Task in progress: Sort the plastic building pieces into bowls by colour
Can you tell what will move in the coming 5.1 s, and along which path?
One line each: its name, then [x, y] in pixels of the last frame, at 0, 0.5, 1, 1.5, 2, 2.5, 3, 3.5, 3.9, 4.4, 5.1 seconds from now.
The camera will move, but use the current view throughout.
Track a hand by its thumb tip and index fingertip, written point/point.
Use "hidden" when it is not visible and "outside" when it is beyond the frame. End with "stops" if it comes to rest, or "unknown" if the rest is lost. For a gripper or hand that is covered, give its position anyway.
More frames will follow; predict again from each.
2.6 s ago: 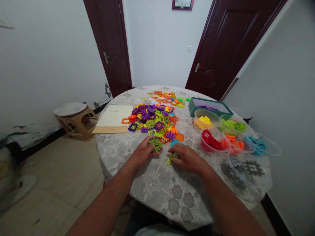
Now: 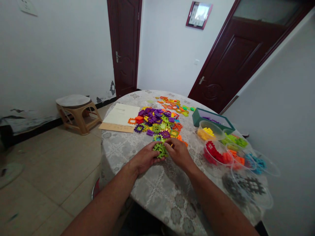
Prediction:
bunch of lime green gear pieces: [160, 150] [160, 148] [161, 148] [160, 148] [161, 146] [163, 149] [184, 154] [242, 133] [236, 136] hidden hidden
left hand: [162, 154]/[164, 143] [162, 151]/[162, 141] [160, 155]/[163, 142] [164, 155]/[165, 143] [164, 152]/[166, 142] [166, 154]/[167, 141] [168, 153]/[168, 144] [159, 142]/[155, 140] [156, 140]/[153, 139] [154, 143]/[155, 138] [160, 151]/[161, 144]
right hand: [166, 143]/[165, 144] [177, 136]/[176, 132] [182, 138]/[183, 135] [167, 153]/[166, 146] [163, 151]/[163, 144] [164, 155]/[163, 148] [189, 159]/[187, 150] [239, 130]/[243, 131] [244, 125]/[245, 126] [204, 144]/[199, 140] [178, 157]/[178, 146]

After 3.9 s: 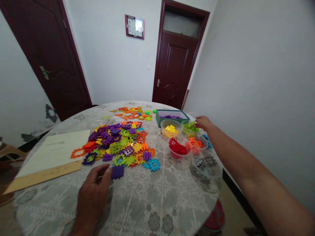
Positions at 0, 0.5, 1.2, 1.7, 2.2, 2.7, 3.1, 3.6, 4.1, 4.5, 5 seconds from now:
blue gear piece with window holes: [154, 165] [154, 165] [149, 167] [151, 161] [142, 163] [128, 163] [129, 163] [129, 162] [130, 162] stops
purple ridged block: [147, 156] [147, 156] [147, 156] [147, 156] [147, 156] [153, 155] [157, 154] [157, 154] [150, 156] [147, 159] [145, 161]
left hand: [111, 169]/[109, 168] [110, 173]/[110, 166] [124, 176]/[125, 167] [136, 167]/[138, 162] [141, 162]/[141, 157] [131, 161]/[130, 158] [130, 162]/[130, 160] [125, 159]/[129, 157] [128, 161]/[130, 157] [130, 169]/[133, 156] [131, 172]/[134, 155]
right hand: [192, 115]/[194, 116] [162, 150]/[158, 146] [147, 172]/[144, 160] [148, 165]/[148, 155] [143, 172]/[142, 157] [152, 158]/[150, 149] [157, 157]/[153, 150] [157, 158]/[156, 148] [151, 159]/[149, 150] [149, 161]/[147, 153] [148, 162]/[145, 155]

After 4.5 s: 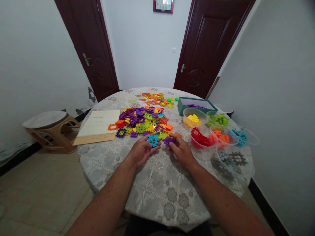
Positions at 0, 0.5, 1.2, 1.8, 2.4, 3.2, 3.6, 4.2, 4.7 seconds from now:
blue gear piece with window holes: [153, 140] [154, 141] [156, 142] [151, 140] [155, 141] [236, 123] [237, 132] hidden hidden
purple ridged block: [168, 141] [166, 142] [162, 146] [172, 146] hidden hidden hidden hidden hidden
left hand: [153, 146]/[155, 136] [153, 149]/[156, 135] [159, 148]/[158, 136] [155, 142]/[153, 136] [155, 147]/[156, 133] [149, 136]/[147, 133] [151, 143]/[150, 137] [155, 149]/[153, 139] [155, 146]/[154, 135]
right hand: [170, 143]/[168, 136] [168, 144]/[166, 138] [165, 147]/[162, 143] [174, 146]/[170, 144] [185, 114]/[181, 113] [239, 122]/[237, 119] [243, 125]/[241, 125] [176, 145]/[175, 141] [172, 147]/[174, 144]

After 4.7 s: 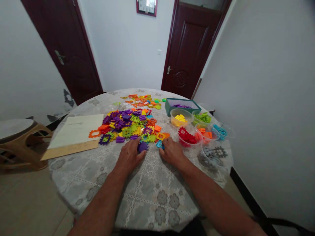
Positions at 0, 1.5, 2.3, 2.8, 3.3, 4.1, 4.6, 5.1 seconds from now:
yellow ring gear: [162, 136] [162, 136] [158, 141] [156, 145] [156, 141] [136, 141] [139, 142] [139, 142]
flat orange toothed square: hidden [157, 151] [157, 151] [157, 151] [157, 151] [155, 150] [155, 149] [153, 143]
left hand: [144, 150]/[142, 138] [143, 147]/[140, 137] [142, 151]/[143, 138] [141, 150]/[143, 138] [143, 148]/[142, 140] [141, 141]/[138, 141] [141, 145]/[138, 138] [139, 149]/[138, 137]
right hand: [161, 149]/[164, 145] [227, 119]/[224, 121] [161, 138]/[164, 136] [155, 145]/[157, 147] [155, 141]/[157, 142] [158, 151]/[158, 142] [159, 154]/[160, 147] [156, 146]/[157, 147]

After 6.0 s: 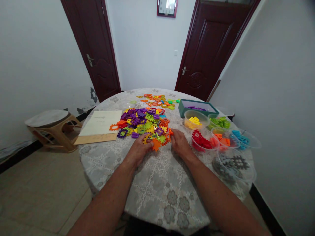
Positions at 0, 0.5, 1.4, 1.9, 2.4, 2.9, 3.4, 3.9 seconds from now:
yellow ring gear: [148, 140] [147, 139] [151, 136] [150, 137] [154, 138] [161, 142] [178, 139] [195, 120]
flat orange toothed square: [156, 145] [155, 142] [172, 133] [218, 123] hidden hidden hidden hidden
orange ridged block: [171, 132] [172, 132] [177, 130] [224, 123] hidden hidden hidden hidden
left hand: [155, 144]/[152, 134] [155, 141]/[151, 133] [155, 140]/[153, 135] [153, 142]/[151, 135] [158, 141]/[154, 132] [161, 145]/[160, 144] [156, 139]/[156, 141] [151, 142]/[151, 137]
right hand: [173, 137]/[169, 130] [172, 136]/[171, 133] [173, 135]/[171, 131] [219, 127]/[217, 122] [231, 134]/[232, 131] [180, 143]/[177, 139] [181, 142]/[180, 141] [203, 115]/[200, 110]

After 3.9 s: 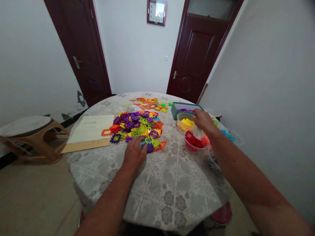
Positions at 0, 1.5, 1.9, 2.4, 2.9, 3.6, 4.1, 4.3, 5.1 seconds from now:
solid lime green gear: hidden [160, 143] [155, 148] [158, 141] [144, 141] [142, 140] [146, 142] stops
light blue toothed square: hidden [154, 146] [154, 146] [154, 146] [153, 146] [162, 142] [158, 143] [156, 144] [232, 131]
left hand: [146, 145]/[146, 140] [146, 148]/[145, 140] [153, 145]/[151, 143] [148, 142]/[146, 138] [145, 142]/[141, 139] [144, 145]/[143, 138] [149, 146]/[148, 140] [150, 148]/[149, 140] [148, 144]/[148, 140]
right hand: [194, 116]/[191, 112] [163, 141]/[165, 146] [158, 146]/[161, 151] [162, 143]/[161, 137] [155, 149]/[153, 141] [165, 139]/[164, 143] [162, 137]/[161, 143] [159, 140]/[158, 140] [236, 130]/[235, 129]

